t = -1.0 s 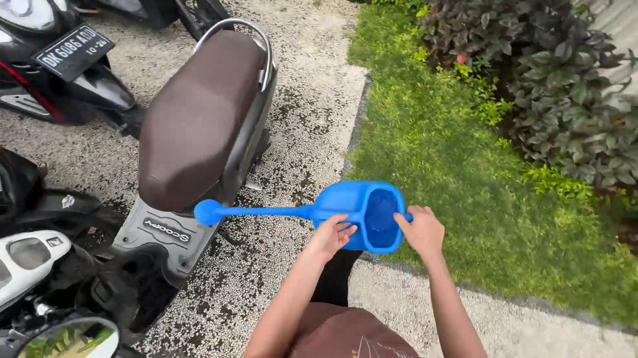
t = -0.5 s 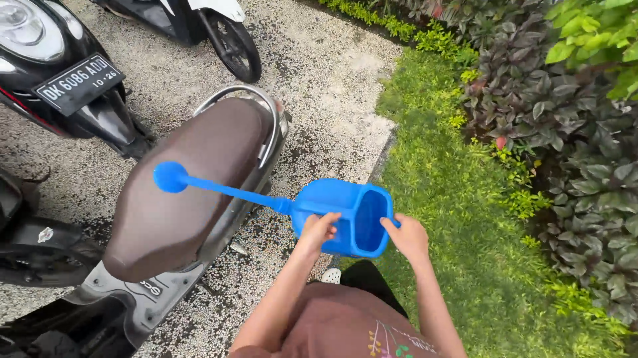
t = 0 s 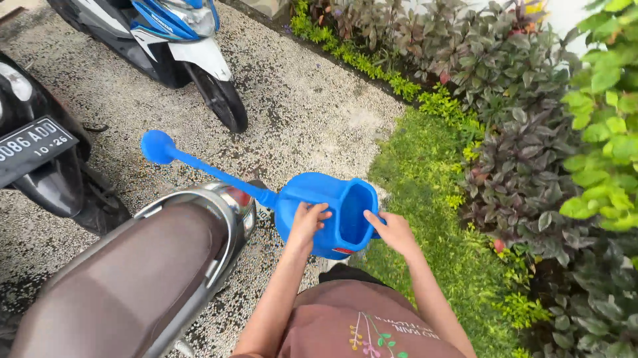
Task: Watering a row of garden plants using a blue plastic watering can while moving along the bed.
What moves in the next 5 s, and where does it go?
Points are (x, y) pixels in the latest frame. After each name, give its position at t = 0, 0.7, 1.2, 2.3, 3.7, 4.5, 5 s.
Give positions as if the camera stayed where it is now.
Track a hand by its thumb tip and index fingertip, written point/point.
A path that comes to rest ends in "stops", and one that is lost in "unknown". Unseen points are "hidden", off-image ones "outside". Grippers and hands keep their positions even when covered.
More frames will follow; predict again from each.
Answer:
blue plastic watering can: (324, 215) (307, 85) outside outside outside outside outside
left hand: (327, 205)/(318, 202) (301, 32)/(286, 52) outside outside outside outside outside
right hand: (365, 212)/(372, 230) (332, 41)/(341, 62) outside outside outside outside outside

